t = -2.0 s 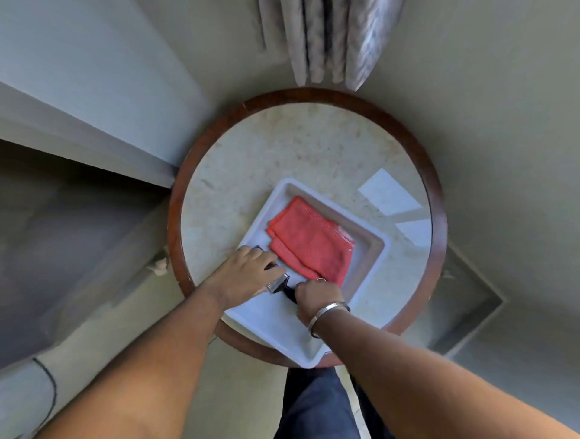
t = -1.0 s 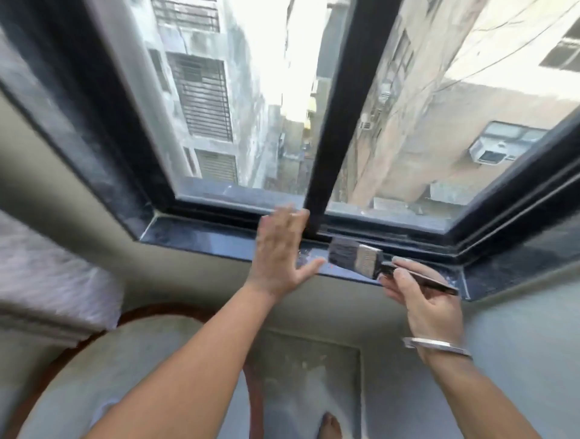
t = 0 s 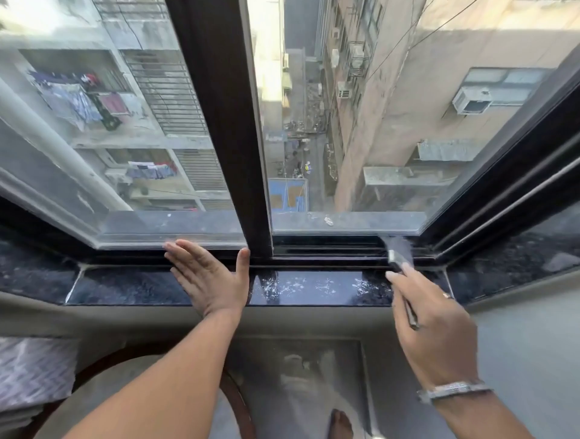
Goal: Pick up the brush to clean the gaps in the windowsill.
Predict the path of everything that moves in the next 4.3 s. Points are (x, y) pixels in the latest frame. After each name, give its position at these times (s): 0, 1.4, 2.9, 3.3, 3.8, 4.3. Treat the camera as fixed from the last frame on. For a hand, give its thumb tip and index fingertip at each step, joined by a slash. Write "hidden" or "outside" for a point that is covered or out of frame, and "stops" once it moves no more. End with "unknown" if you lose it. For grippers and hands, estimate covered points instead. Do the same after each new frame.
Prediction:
black-handled paintbrush: (401, 266) (405, 272) (332, 264) (369, 270) (408, 271) (345, 282)
left hand: (243, 248)/(179, 244) (243, 247)/(180, 245) (244, 247)/(181, 244) (243, 247)/(180, 244) (243, 247)/(181, 244) (301, 270)/(262, 205)
right hand: (398, 293)/(389, 273) (401, 299)/(390, 284) (340, 276)/(339, 268) (370, 288)/(368, 281) (414, 287)/(415, 280) (348, 302)/(349, 292)

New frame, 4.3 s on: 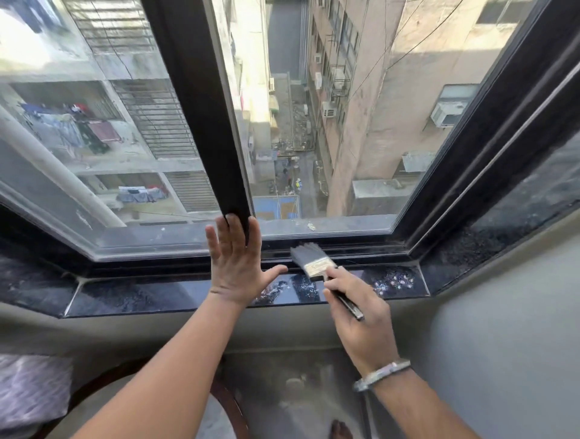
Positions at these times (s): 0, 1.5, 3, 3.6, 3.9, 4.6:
black-handled paintbrush: (324, 273) (385, 243) (392, 251) (410, 263) (399, 265) (409, 260)
right hand: (327, 291)/(327, 282) (385, 239)/(390, 236) (393, 255)/(387, 249) (407, 265)/(409, 251) (393, 265)/(394, 250) (409, 269)/(401, 259)

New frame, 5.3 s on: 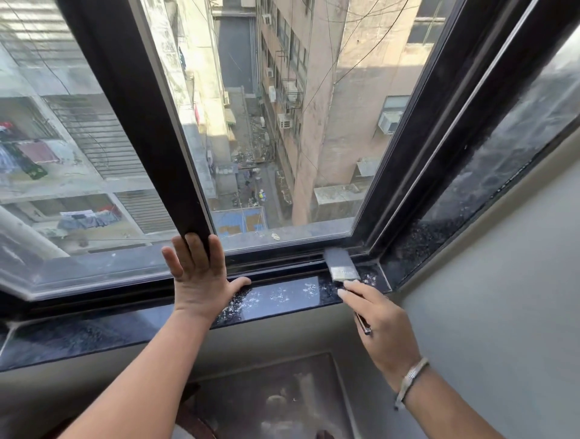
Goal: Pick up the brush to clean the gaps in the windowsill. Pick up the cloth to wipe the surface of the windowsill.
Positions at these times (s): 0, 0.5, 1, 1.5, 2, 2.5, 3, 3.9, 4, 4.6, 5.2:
black-handled paintbrush: (344, 281) (354, 287) (145, 325) (99, 323) stops
red cloth: hidden hidden outside outside outside outside (170, 427) (279, 313) (265, 315) (218, 314) (316, 290)
left hand: (256, 287)/(206, 221) (249, 320)/(217, 255) (110, 354)/(106, 316) (42, 356)/(36, 327) outside outside (146, 390)/(146, 373) (243, 299)/(234, 290) (236, 296)/(227, 288) (171, 305)/(127, 276) (171, 308)/(125, 278)
right hand: (361, 309)/(342, 291) (377, 290)/(375, 287) (183, 315)/(185, 319) (131, 321)/(139, 312) outside outside (260, 396)/(270, 380) (314, 297)/(331, 282) (286, 307)/(298, 273) (249, 332)/(230, 307) (331, 320)/(329, 289)

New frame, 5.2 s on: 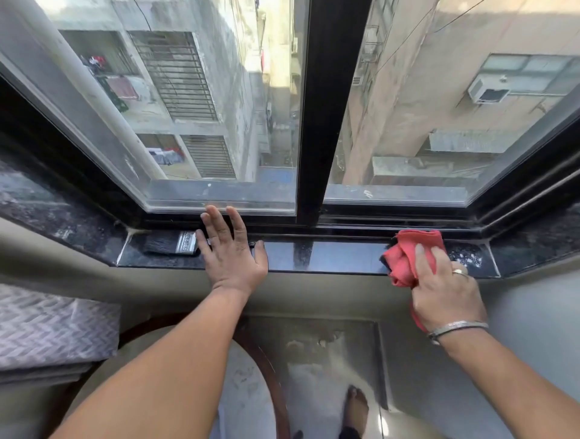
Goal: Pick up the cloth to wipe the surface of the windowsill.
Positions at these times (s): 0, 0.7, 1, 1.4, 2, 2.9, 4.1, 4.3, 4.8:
red cloth: (412, 258) (387, 260) (457, 261) (470, 274) (466, 261) (467, 257) (460, 256) (425, 275) (358, 246)
left hand: (259, 245)/(224, 207) (256, 245)/(226, 207) (353, 270)/(352, 223) (371, 283)/(382, 235) (370, 286)/(379, 233) (370, 290)/(378, 235) (368, 289)/(377, 234) (372, 276)/(365, 228) (276, 253)/(236, 214)
right hand: (423, 292)/(422, 260) (401, 291)/(391, 256) (464, 276)/(461, 243) (481, 288)/(469, 260) (472, 273)/(469, 244) (480, 257)/(482, 245) (469, 276)/(461, 250) (436, 298)/(420, 261) (343, 266)/(370, 243)

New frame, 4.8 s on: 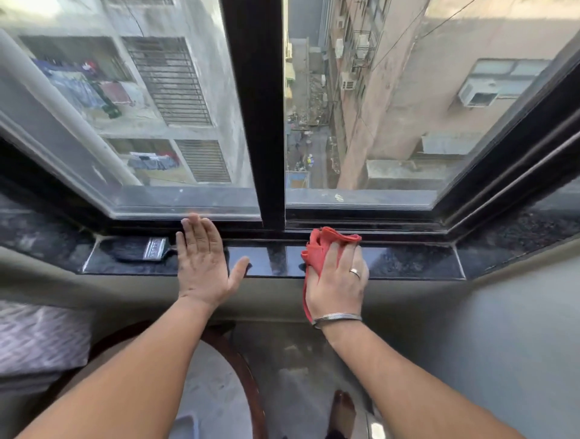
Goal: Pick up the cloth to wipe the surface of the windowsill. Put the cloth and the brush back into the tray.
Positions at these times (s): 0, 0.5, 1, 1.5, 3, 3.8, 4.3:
black-handled paintbrush: (166, 249) (166, 249) (166, 249) (166, 249) (166, 249) (169, 249) (151, 314)
red cloth: (321, 250) (292, 292) (328, 244) (356, 296) outside outside outside
left hand: (245, 258)/(203, 219) (242, 257)/(205, 220) (243, 258)/(205, 220) (245, 259)/(204, 220) outside (151, 257)/(146, 233) (124, 343)/(123, 306)
right hand: (310, 269)/(338, 246) (320, 297)/(300, 276) (348, 258)/(337, 223) (376, 281)/(368, 262) outside/(177, 438) (193, 262)/(200, 247) (188, 315)/(193, 310)

